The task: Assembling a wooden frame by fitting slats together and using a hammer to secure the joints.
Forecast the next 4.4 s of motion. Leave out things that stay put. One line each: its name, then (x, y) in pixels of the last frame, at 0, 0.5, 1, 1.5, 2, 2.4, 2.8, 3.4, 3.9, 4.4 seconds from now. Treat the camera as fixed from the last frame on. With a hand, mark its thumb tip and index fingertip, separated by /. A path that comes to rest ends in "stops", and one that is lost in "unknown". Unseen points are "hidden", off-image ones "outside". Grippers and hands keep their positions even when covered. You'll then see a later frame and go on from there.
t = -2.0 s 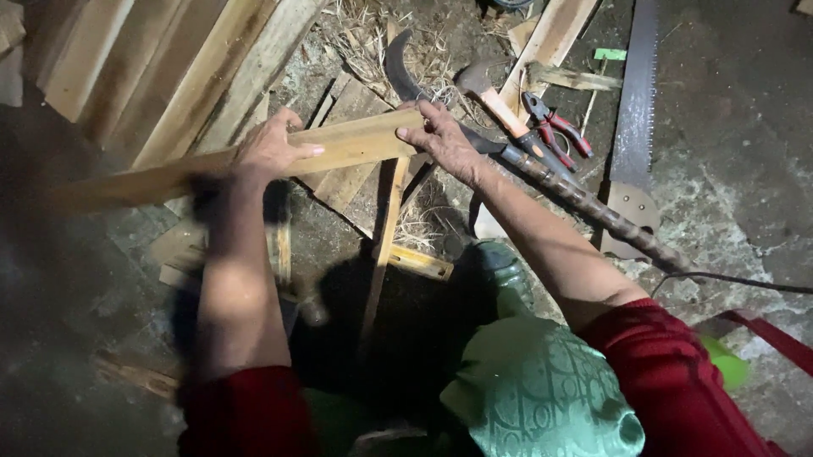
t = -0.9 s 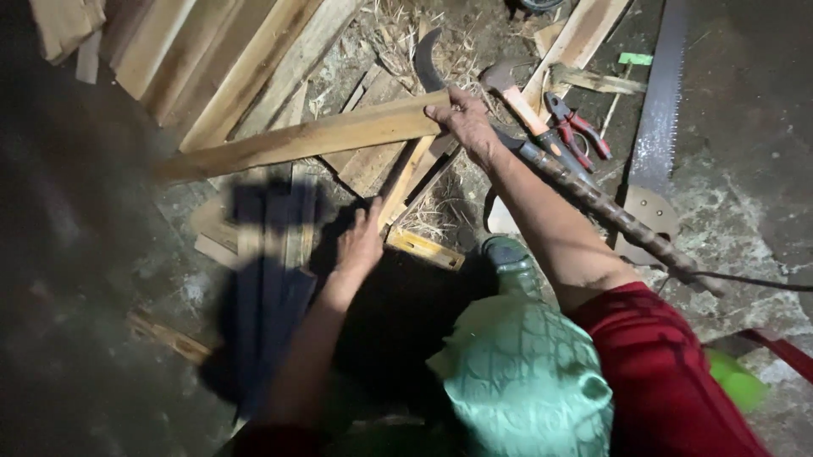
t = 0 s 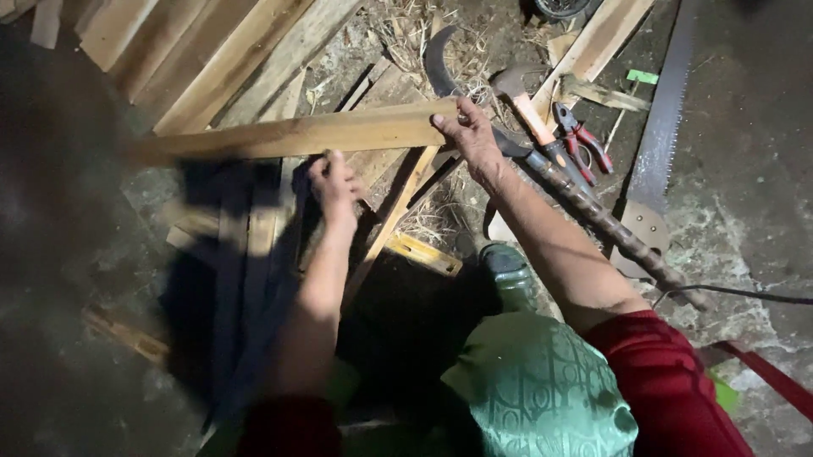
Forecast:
long wide wooden slat: (295, 137) (244, 83) (289, 48) (211, 33) outside outside (333, 63) (194, 131) (309, 63) (308, 60)
shorter narrow wooden slat: (385, 231) (385, 231) (385, 231) (385, 231) (385, 231) (385, 231) (385, 231) (385, 231) (364, 223) (350, 225)
left hand: (340, 153)/(336, 156) (286, 103)/(274, 114) (306, 66)/(274, 61) (262, 52)/(225, 29) (218, 96)/(178, 68) (236, 215)/(236, 188) (193, 218)/(193, 186) (97, 131)/(80, 99) (378, 231)/(353, 196) (355, 224)/(354, 203)
right hand: (433, 116)/(439, 106) (441, 132)/(439, 104) (437, 141)/(434, 116) (428, 148)/(422, 123) (447, 76)/(448, 46) outside unknown

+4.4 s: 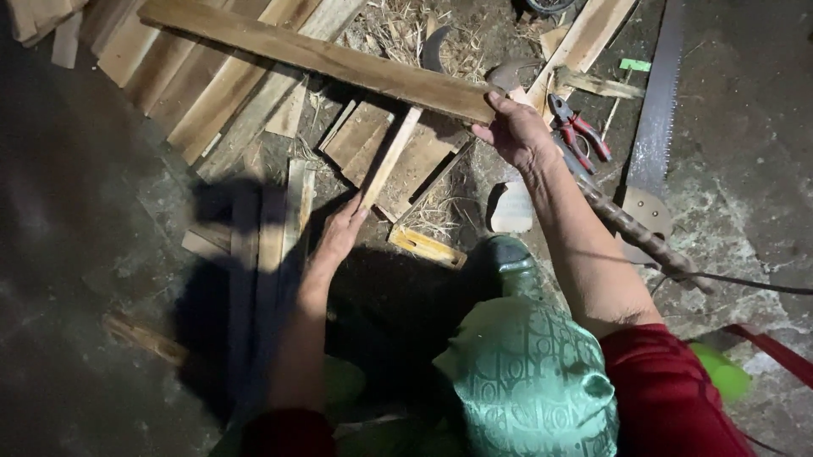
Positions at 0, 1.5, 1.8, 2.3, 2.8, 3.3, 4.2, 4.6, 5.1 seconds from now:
long wide wooden slat: (318, 57) (313, 60) (299, 69) (338, 74) (343, 55) (347, 61) (380, 47) (339, 47) (347, 56)
shorter narrow wooden slat: (362, 209) (368, 225) (367, 230) (330, 214) (268, 227) (299, 272) (263, 114) (152, 202) (340, 204)
left hand: (366, 214)/(364, 194) (376, 235)/(365, 228) (382, 232)/(371, 219) (308, 248)/(306, 241) (271, 202)/(275, 214) (302, 262)/(315, 219) (311, 114)/(274, 101) outside (360, 182)/(359, 179)
right hand: (489, 92)/(483, 96) (471, 99)/(468, 100) (450, 115)/(461, 127) (464, 98)/(476, 95) (491, 95)/(492, 84) (476, 93)/(479, 92) (487, 60)/(482, 63) (487, 79)/(494, 81) (484, 96)/(489, 101)

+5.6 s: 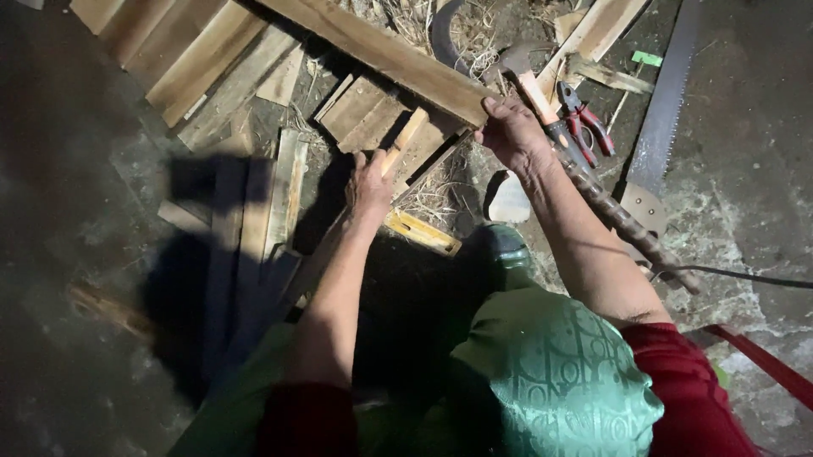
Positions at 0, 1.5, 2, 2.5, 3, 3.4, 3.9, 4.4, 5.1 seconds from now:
long wide wooden slat: (349, 38) (302, 48) (295, 37) (347, 35) (303, 37) (304, 30) (304, 31) (300, 36) (307, 43)
shorter narrow wooden slat: (362, 203) (387, 199) (387, 199) (387, 199) (387, 199) (387, 199) (387, 182) (384, 184) (340, 243)
left hand: (391, 173)/(387, 160) (367, 116)/(354, 111) (367, 112)/(351, 103) (369, 81)/(346, 68) (357, 102)/(343, 96) (415, 127)/(402, 131) (399, 127)/(389, 134) (401, 133)/(391, 137) (411, 137)/(395, 133)
right hand: (481, 95)/(491, 111) (439, 147)/(445, 114) (443, 143)/(447, 118) (438, 134)/(433, 135) (432, 129)/(432, 116) (427, 130)/(435, 109) (436, 134)/(439, 111) (439, 123)/(438, 106) (438, 122)/(436, 109)

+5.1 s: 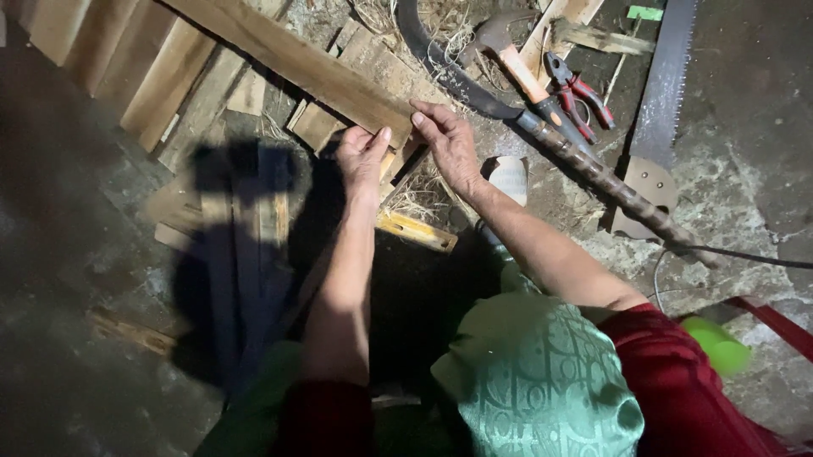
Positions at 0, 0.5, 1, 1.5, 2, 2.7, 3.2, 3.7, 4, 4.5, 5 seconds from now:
long wide wooden slat: (264, 46) (254, 39) (252, 39) (229, 19) (243, 17) (242, 16) (241, 16) (254, 27) (265, 39) (289, 57) (295, 62)
shorter narrow wooden slat: (333, 248) (339, 234) (340, 236) (343, 231) (343, 230) (339, 231) (336, 231) (338, 226) (340, 230) stops
left hand: (393, 130)/(376, 127) (398, 137)/(355, 121) (401, 136)/(378, 118) (399, 144)/(383, 129) (401, 146)/(385, 131) (398, 144)/(380, 130) (398, 142)/(381, 128) (402, 137)/(376, 118) stops
right hand: (415, 114)/(411, 100) (413, 115)/(409, 102) (414, 116)/(410, 102) outside outside outside outside outside (475, 8)/(467, 10) (404, 118)/(399, 107) (402, 113)/(409, 114)

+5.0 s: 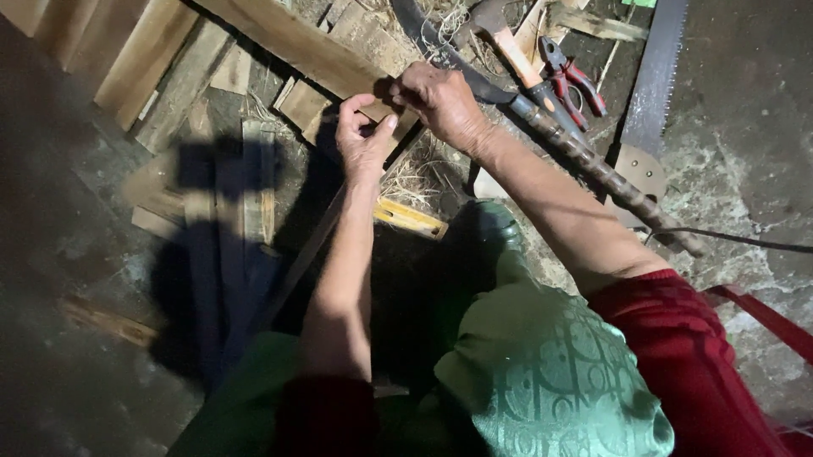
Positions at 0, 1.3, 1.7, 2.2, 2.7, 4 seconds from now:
long wide wooden slat: (282, 38) (261, 16) (264, 18) (268, 22) (267, 21) (256, 8)
left hand: (393, 120)/(374, 100) (388, 112)/(390, 119) (392, 111)/(392, 113) (386, 113)/(388, 103) (383, 112)/(388, 102) (393, 111)/(395, 115)
right hand: (394, 94)/(402, 95) (408, 107)/(402, 96) (387, 97)/(394, 98) (390, 92)/(395, 94) (385, 93)/(401, 98) (518, 71)/(534, 57)

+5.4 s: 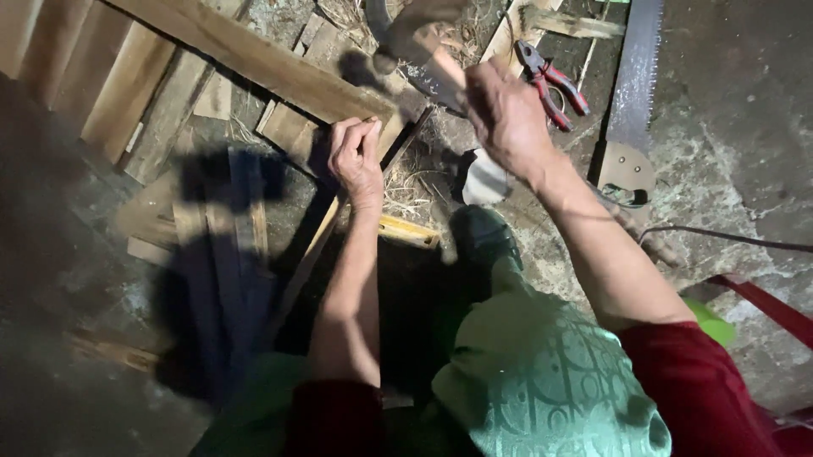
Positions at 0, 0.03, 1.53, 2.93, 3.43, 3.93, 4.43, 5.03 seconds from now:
claw hammer with orange and black handle: (480, 99) (479, 109) (478, 167) (479, 161) (481, 163) stops
right hand: (465, 91)/(474, 95) (463, 98)/(468, 104) (449, 153)/(419, 116) (441, 146)/(417, 108) (447, 149)/(421, 113) (446, 150)/(407, 110) (447, 156)/(409, 116) (450, 153)/(421, 117)

